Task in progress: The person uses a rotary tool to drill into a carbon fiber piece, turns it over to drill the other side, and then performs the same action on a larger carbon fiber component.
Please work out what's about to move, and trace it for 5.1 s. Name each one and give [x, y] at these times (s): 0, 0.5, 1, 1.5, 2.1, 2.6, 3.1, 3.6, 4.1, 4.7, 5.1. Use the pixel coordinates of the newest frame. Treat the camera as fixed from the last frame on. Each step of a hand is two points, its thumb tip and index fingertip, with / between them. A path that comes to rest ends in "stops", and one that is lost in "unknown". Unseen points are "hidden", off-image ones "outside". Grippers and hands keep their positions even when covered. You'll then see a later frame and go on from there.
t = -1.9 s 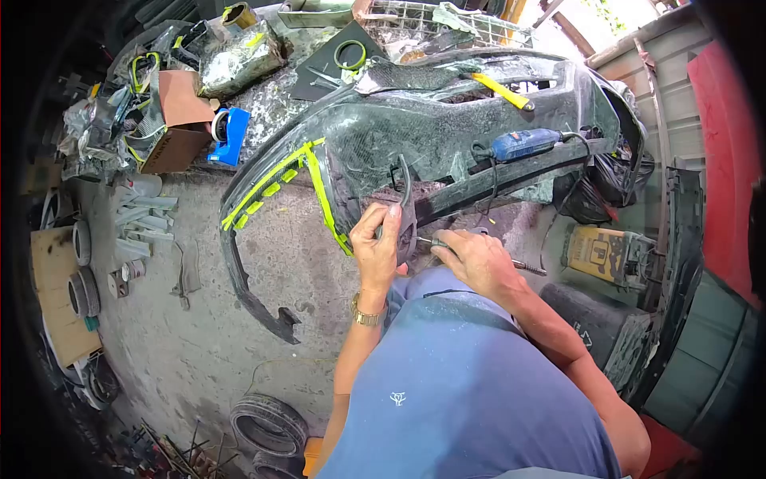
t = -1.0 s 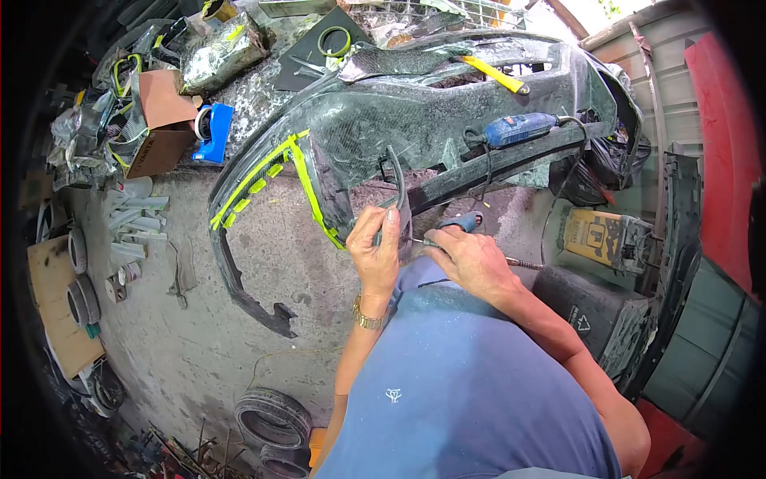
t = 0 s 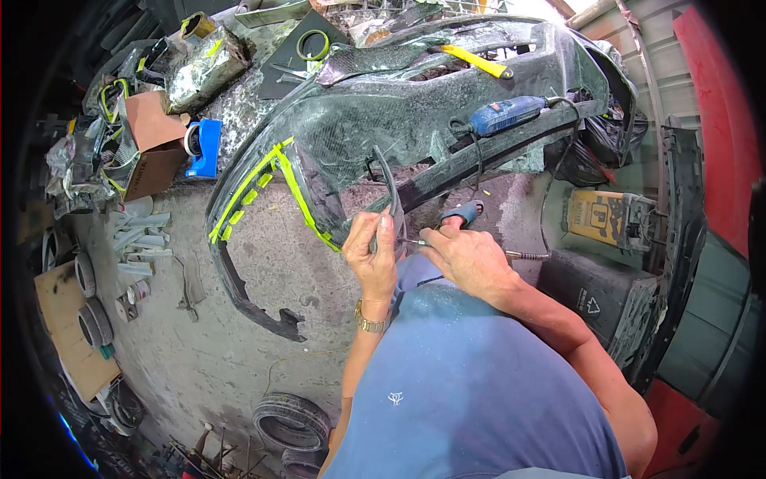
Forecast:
carbon fiber panel with round hole: [396, 207] [395, 208] [395, 208] [395, 210] [396, 211] [397, 213] [396, 213] [396, 213] [377, 206] [387, 188] [393, 195]
rotary tool flex-shaft handpiece: [437, 244] [436, 239] [437, 241] [438, 242] [436, 252] [436, 253] [436, 256] [437, 246] [465, 212] [470, 191] [469, 186]
right hand: [427, 256]/[434, 242] [429, 249]/[435, 238] [427, 252]/[431, 240] [430, 252]/[437, 241] [428, 260]/[433, 245] [426, 264]/[434, 252] [429, 267]/[433, 250] [428, 260]/[433, 246] [438, 216]/[440, 205] [433, 197]/[433, 175] [435, 191]/[434, 178]

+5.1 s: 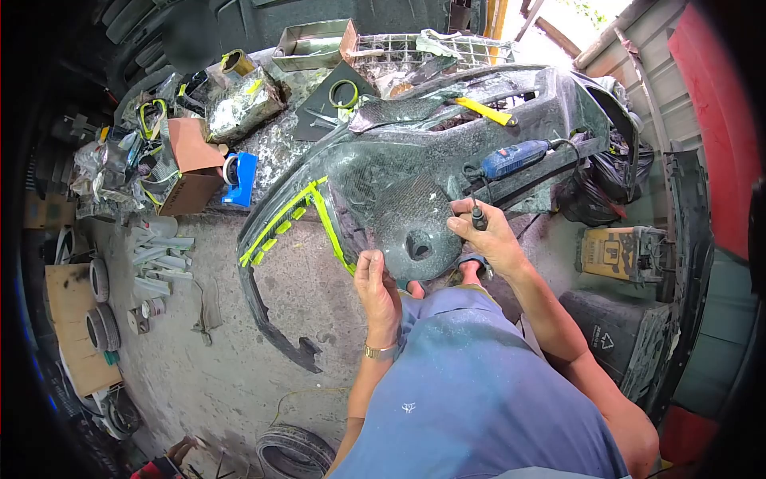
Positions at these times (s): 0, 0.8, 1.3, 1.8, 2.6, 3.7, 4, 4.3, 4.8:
carbon fiber panel with round hole: [414, 228] [438, 230] [434, 195] [394, 198] [399, 204] stops
rotary tool flex-shaft handpiece: [478, 219] [485, 225] [509, 203] [498, 237] [465, 239] stops
left hand: [378, 255]/[380, 259] [424, 242]/[415, 237] [415, 217]/[413, 198] [393, 213]/[389, 205] [406, 225]/[397, 218] [410, 226]/[403, 221] stops
right hand: [449, 223]/[449, 214] [461, 225]/[460, 213] [483, 193]/[481, 184] [488, 243]/[493, 233] [460, 242]/[462, 231] stops

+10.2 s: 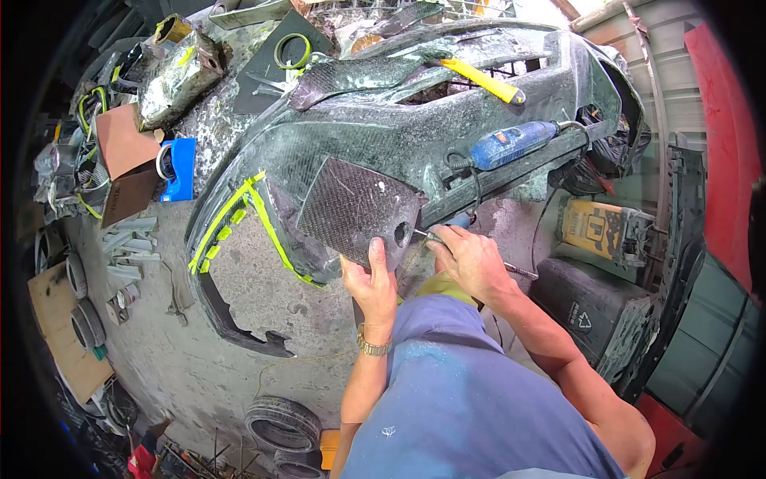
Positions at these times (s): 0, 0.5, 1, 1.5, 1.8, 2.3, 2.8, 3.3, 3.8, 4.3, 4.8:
rotary tool flex-shaft handpiece: [442, 242] [443, 243] [442, 240] [439, 247] [440, 244] [440, 247] [440, 248] [437, 254] stops
right hand: [434, 247]/[439, 233] [435, 248]/[439, 233] [434, 247]/[440, 232] [432, 254]/[436, 240] [432, 250]/[437, 238] [434, 253]/[438, 240] [434, 255]/[438, 241] [431, 258]/[436, 245] [431, 260]/[435, 247] [429, 263]/[432, 249] [426, 263]/[435, 258]

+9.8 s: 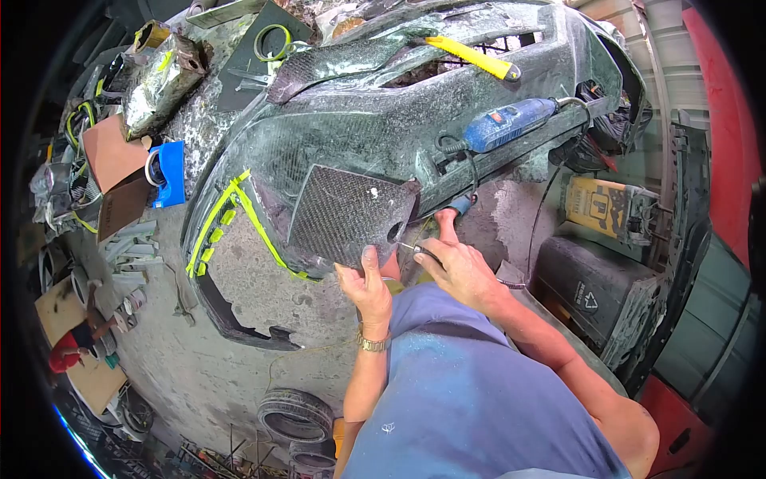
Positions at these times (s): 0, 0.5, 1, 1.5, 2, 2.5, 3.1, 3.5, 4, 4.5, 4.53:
carbon fiber panel with round hole: [352, 217] [352, 216] [352, 216] [354, 214] [353, 214] [355, 214] [353, 211] [353, 210] [359, 215] [402, 210] [407, 212]
rotary tool flex-shaft handpiece: [429, 253] [427, 253] [428, 253] [430, 250] [434, 241] [433, 245] [439, 233] [438, 233] [477, 217] [504, 220] [505, 220]
left hand: [368, 250]/[348, 232] [369, 248]/[347, 233] [368, 249]/[348, 232] [371, 250]/[352, 234] [371, 247]/[352, 235] [372, 247]/[354, 235] [372, 245]/[352, 232] [370, 244]/[352, 231] [348, 244]/[343, 229] [397, 235]/[393, 242] [394, 239]/[387, 246]
right hand: [423, 260]/[432, 256] [421, 260]/[430, 256] [423, 259]/[433, 254] [422, 254]/[429, 247] [428, 249]/[434, 236] [427, 255]/[431, 241] [432, 241]/[436, 228] [432, 242]/[435, 230] [460, 225]/[462, 208] [468, 224]/[455, 212] [469, 224]/[458, 212]

